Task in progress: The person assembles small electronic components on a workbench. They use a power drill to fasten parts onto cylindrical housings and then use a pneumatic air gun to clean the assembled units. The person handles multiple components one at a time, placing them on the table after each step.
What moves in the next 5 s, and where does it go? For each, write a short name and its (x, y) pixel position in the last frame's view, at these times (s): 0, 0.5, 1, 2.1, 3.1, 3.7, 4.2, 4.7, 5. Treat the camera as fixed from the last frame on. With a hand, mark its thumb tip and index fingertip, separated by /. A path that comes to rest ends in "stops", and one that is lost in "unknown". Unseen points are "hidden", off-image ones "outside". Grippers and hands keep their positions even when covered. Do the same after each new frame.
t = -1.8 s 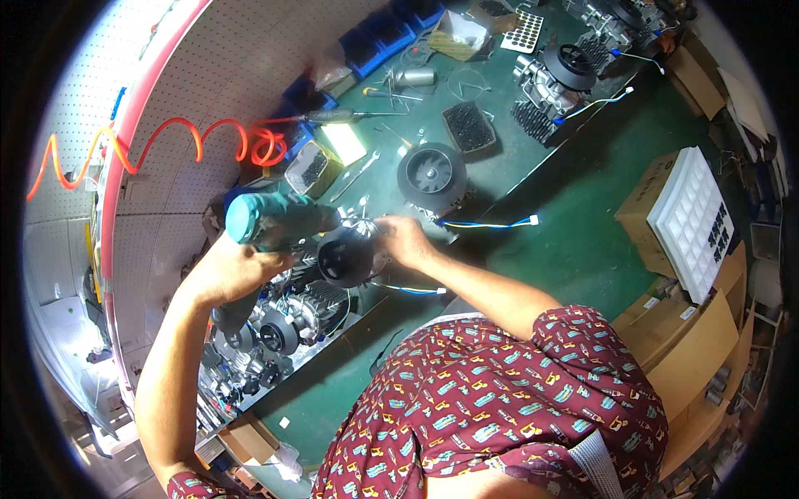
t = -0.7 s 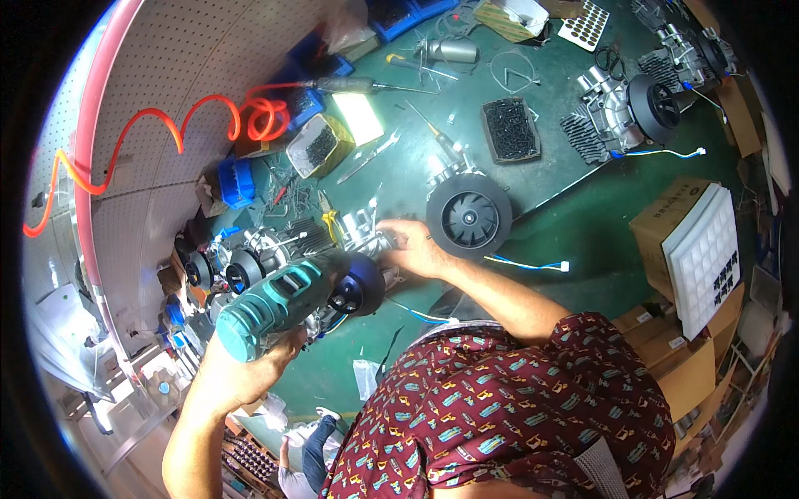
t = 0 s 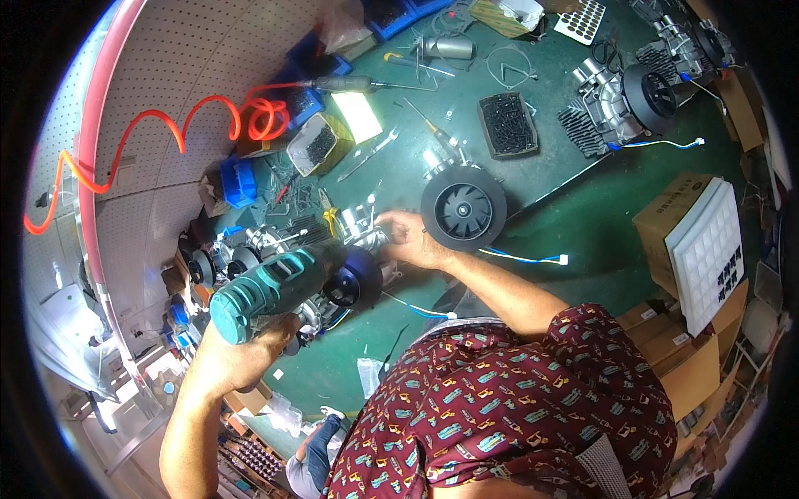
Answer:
teal cordless drill: (271, 288) (277, 308) (258, 302) (403, 287) hidden hidden hidden (388, 285) (401, 266)
metal housing with black fan wheel: (356, 269) (354, 275) (353, 276) (396, 221) (386, 227) (380, 233) (372, 244) (372, 252) (389, 245)
left hand: (294, 322)/(294, 309) (296, 337)/(292, 325) (291, 341)/(290, 308) (403, 306)/(384, 286) (383, 256)/(374, 251) (377, 262)/(374, 254) (368, 272)/(365, 264) (386, 291)/(375, 276) (399, 284)/(376, 262)
right hand: (384, 253)/(375, 226) (380, 257)/(374, 229) (383, 257)/(373, 228) (425, 209)/(423, 191) (423, 242)/(428, 231) (421, 246)/(426, 239) (407, 249)/(419, 240) (401, 239)/(399, 219) (415, 233)/(412, 213)

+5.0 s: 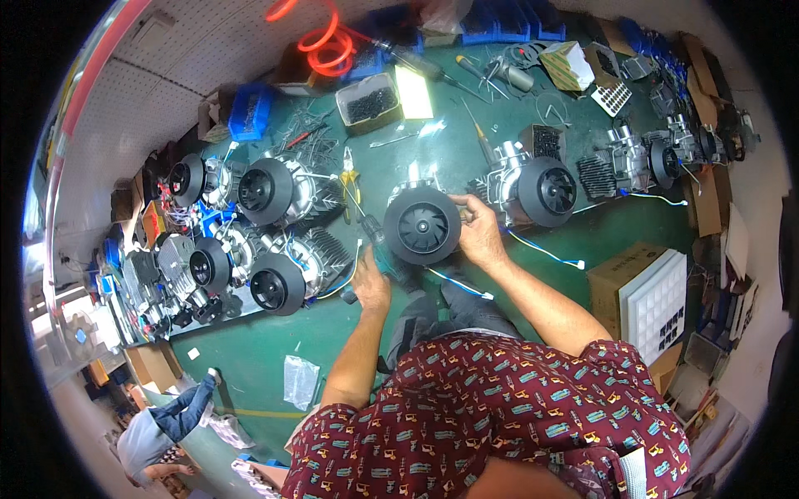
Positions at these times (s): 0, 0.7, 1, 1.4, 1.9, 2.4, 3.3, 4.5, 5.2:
teal cordless drill: (391, 259) (267, 368) (247, 241) (298, 180) (333, 180) (346, 183) (281, 170) (266, 326) (297, 313)
metal housing with black fan wheel: (421, 223) (441, 226) (440, 225) (445, 228) (443, 229) (435, 228) (466, 234) stops
left hand: (382, 278)/(367, 248) (301, 379)/(295, 360) (282, 288)/(263, 257) (327, 232)/(304, 221) (347, 237)/(350, 200) (358, 239)/(364, 200) (308, 239)/(298, 204) (299, 356)/(289, 334) (317, 337)/(311, 316)
right hand: (444, 221)/(446, 200) (425, 218)/(427, 187) (415, 219)/(416, 188) (409, 222)/(412, 191) (405, 221)/(410, 190) (402, 223)/(403, 193) (428, 219)/(430, 212) (429, 251)/(421, 250) (403, 233)/(390, 231)

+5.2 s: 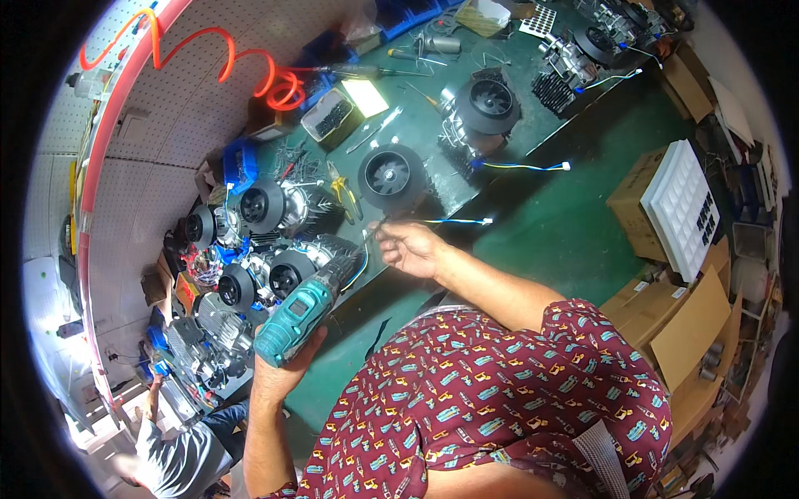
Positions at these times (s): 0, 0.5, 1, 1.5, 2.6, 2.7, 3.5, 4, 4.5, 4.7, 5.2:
teal cordless drill: (300, 314) (308, 229) (307, 229) (317, 234) (305, 285) (306, 284) (327, 301) (319, 280) (327, 260) (335, 249) (361, 209)
left hand: (322, 332)/(313, 315) (317, 270)/(319, 243) (313, 265)/(318, 240) (326, 267)/(331, 242) (332, 319)/(323, 298) (333, 318)/(326, 298) (342, 322)/(340, 301) (337, 305)/(333, 283) (342, 286)/(341, 268) (340, 284)/(336, 260) (362, 242)/(358, 219)
right hand: (384, 226)/(372, 228) (435, 203)/(438, 191) (433, 204)/(435, 195) (433, 208)/(435, 199) (450, 199)/(442, 200) (449, 198)/(440, 200) (438, 202)/(431, 206) (427, 209)/(419, 196) (424, 208)/(417, 203) (425, 210)/(427, 199) (418, 215)/(425, 205)

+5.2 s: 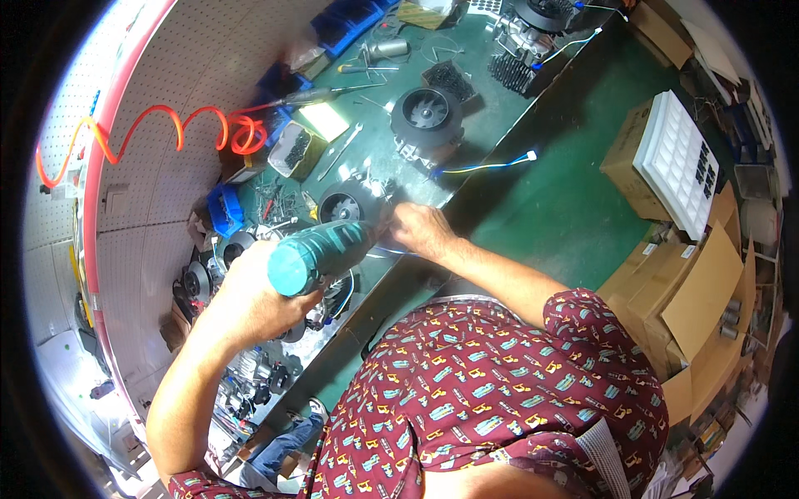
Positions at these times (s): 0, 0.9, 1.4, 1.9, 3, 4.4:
teal cordless drill: (318, 253) (311, 282) (284, 314) (290, 320) (268, 351) (275, 233)
metal housing with black fan wheel: (352, 207) (344, 223) (357, 222) (357, 222) (357, 222) (399, 215)
left hand: (323, 285)/(318, 262) (317, 315)/(315, 296) (312, 338)/(306, 324) (316, 341)/(311, 326) (296, 367)/(280, 341) (286, 277)/(288, 256)
right hand: (397, 230)/(403, 219) (392, 241)/(396, 226) (415, 206)/(411, 196) (414, 205)/(404, 194) (338, 218)/(330, 214) (376, 188)/(372, 173)

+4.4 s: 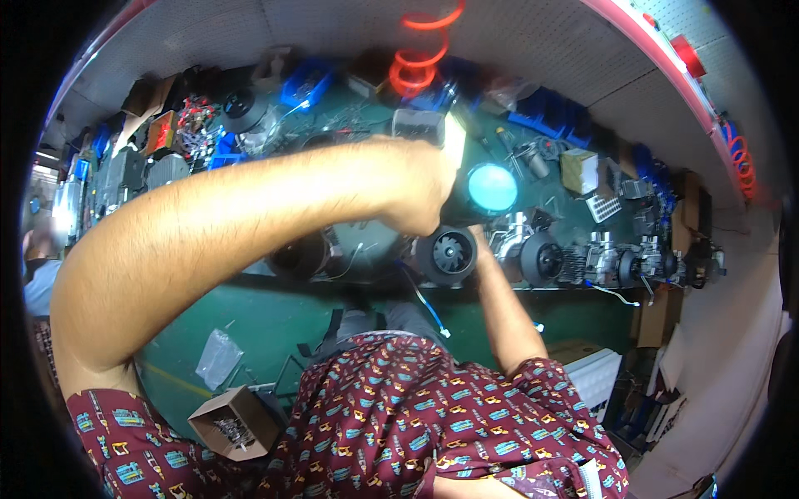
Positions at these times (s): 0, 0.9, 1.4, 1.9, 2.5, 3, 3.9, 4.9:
teal cordless drill: (484, 195) (486, 134) (213, 321) (238, 252) (333, 302) stops
metal housing with black fan wheel: (443, 254) (437, 243) (442, 240) (437, 235) stops
pneumatic tool with orange coiled hose: (449, 100) (449, 100) (449, 100) (449, 100) (449, 100) (449, 100) (459, 99) (470, 183)
left hand: (411, 216)/(414, 201) (406, 203)/(418, 158) (237, 308)/(216, 292) (246, 266)/(226, 255) (308, 313)/(307, 307) (467, 120)/(464, 124) (478, 102)/(477, 105) (552, 198)/(546, 173)
right hand: (439, 219)/(441, 207) (429, 207)/(436, 196) (459, 207)/(460, 200) (463, 335)/(465, 331) (459, 350)/(461, 345) (492, 380)/(489, 382) (490, 403)/(490, 402) (501, 267)/(505, 243)

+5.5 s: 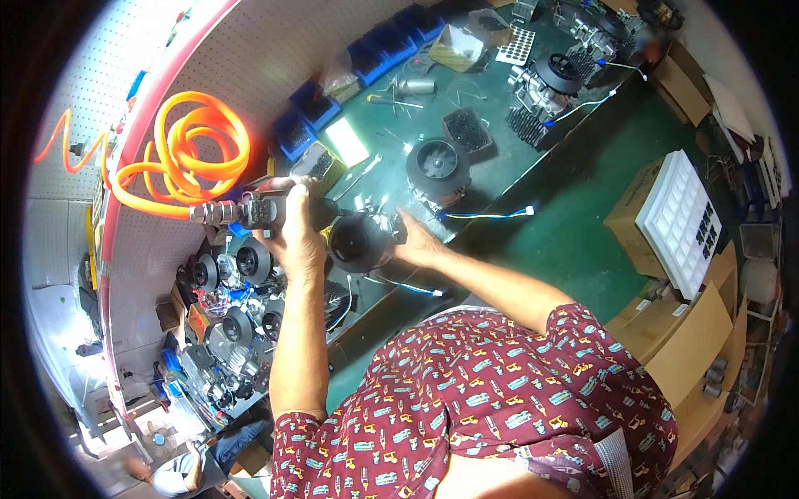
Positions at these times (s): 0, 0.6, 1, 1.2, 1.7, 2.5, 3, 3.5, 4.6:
metal housing with black fan wheel: (360, 241) (361, 245) (368, 246) (363, 248) (366, 236) (375, 229) (376, 229) (374, 236) (369, 231)
pneumatic tool with orange coiled hose: (277, 211) (286, 210) (315, 198) (312, 197) (264, 240) (277, 317) (274, 292) (284, 277) (281, 319)
left hand: (301, 186)/(291, 180) (312, 188)/(299, 181) (352, 185)/(344, 180) (351, 183)/(342, 183) (302, 209)/(281, 193) (287, 291)/(274, 286) (300, 271)/(285, 260) (317, 256)/(303, 253) (303, 296)/(290, 285)
right hand: (383, 248)/(400, 206) (380, 254)/(388, 212) (382, 256)/(387, 215) (380, 255)/(385, 215) (382, 251)/(390, 205) (385, 251)/(392, 198) (385, 250)/(391, 198) (382, 252)/(392, 204) (377, 257)/(391, 206)

